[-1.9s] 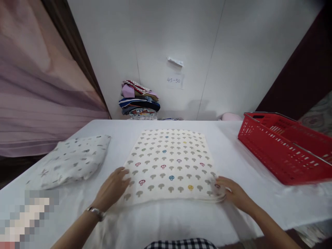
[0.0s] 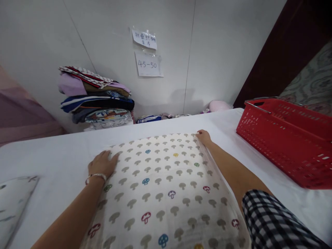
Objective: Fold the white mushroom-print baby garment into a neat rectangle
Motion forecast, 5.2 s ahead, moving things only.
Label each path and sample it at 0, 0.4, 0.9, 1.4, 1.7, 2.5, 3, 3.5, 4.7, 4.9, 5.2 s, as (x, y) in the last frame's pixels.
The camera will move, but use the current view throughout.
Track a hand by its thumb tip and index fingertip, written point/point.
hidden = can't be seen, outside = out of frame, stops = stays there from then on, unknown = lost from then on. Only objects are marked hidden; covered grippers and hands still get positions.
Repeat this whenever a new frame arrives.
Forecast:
white mushroom-print baby garment: (160, 178) (161, 179) (164, 178) (163, 179) (162, 178) (159, 174) (160, 180) (161, 192) stops
left hand: (117, 153)/(110, 151) (118, 155)/(111, 152) (114, 147)/(109, 149) (109, 146)/(99, 142) (142, 148)/(139, 141) (124, 165)/(121, 156) (115, 217)/(112, 197) outside/(220, 243) (237, 224)/(234, 230) (236, 225)/(234, 229) (233, 227)/(232, 216)
right hand: (197, 134)/(197, 133) (196, 133)/(196, 129) (187, 135)/(189, 133) (180, 132)/(179, 130) (153, 147)/(152, 139) (176, 153)/(176, 144) (214, 181)/(210, 169) (248, 219)/(244, 218) (242, 221)/(244, 224) (240, 224)/(242, 229) (245, 228)/(251, 238)

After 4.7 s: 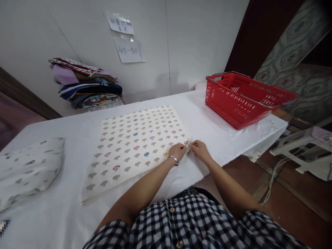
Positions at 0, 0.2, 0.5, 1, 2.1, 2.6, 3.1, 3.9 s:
left hand: (186, 147)/(186, 151) (186, 147)/(186, 151) (183, 148)/(185, 145) (187, 152)/(188, 151) (186, 149)/(188, 146) (191, 150)/(190, 146) (185, 144)/(186, 140) (187, 145)/(188, 142)

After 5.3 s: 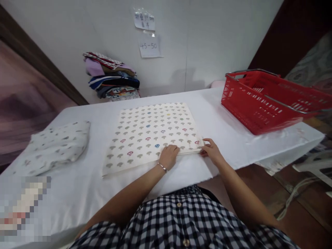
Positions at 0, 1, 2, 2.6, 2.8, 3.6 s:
left hand: (175, 153)/(179, 150) (101, 183)/(102, 170) (101, 173)/(101, 182) (103, 176)/(99, 179) (103, 180)/(98, 182) (119, 164)/(118, 156)
right hand: (202, 148)/(203, 141) (203, 151)/(202, 150) (201, 151)/(202, 151) (202, 150)/(202, 151) (203, 152)/(203, 153) (201, 152)/(200, 153)

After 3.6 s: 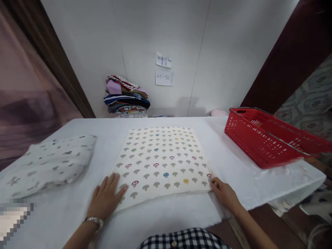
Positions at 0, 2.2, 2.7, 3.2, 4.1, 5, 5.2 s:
white mushroom-print baby garment: (163, 151) (162, 156) (162, 158) (163, 156) (164, 154) (165, 156) (165, 157)
right hand: (212, 183)/(210, 184) (190, 128)/(192, 129) (191, 128)/(193, 126) (188, 128)/(187, 126) (169, 132)/(171, 127) (174, 131)/(177, 127) (178, 131)/(180, 128)

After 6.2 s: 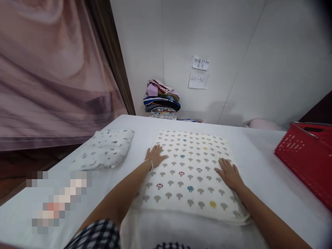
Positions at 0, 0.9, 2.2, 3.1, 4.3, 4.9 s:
left hand: (166, 156)/(162, 148) (161, 199)/(163, 184) (222, 225)/(221, 220) (230, 217)/(229, 215) (240, 221)/(236, 219) (241, 219)/(239, 217)
right hand: (218, 170)/(219, 162) (254, 204)/(247, 192) (257, 227)/(248, 219) (256, 221)/(250, 220) (257, 225)/(252, 224) (258, 224)/(250, 222)

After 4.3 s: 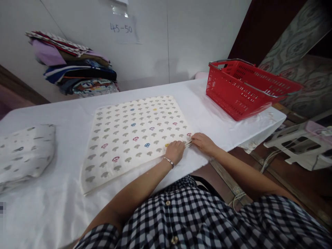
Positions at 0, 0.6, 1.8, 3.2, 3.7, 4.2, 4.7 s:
left hand: (184, 147)/(183, 147) (184, 145)/(184, 145) (187, 147)/(185, 144) (189, 146)/(190, 145) stops

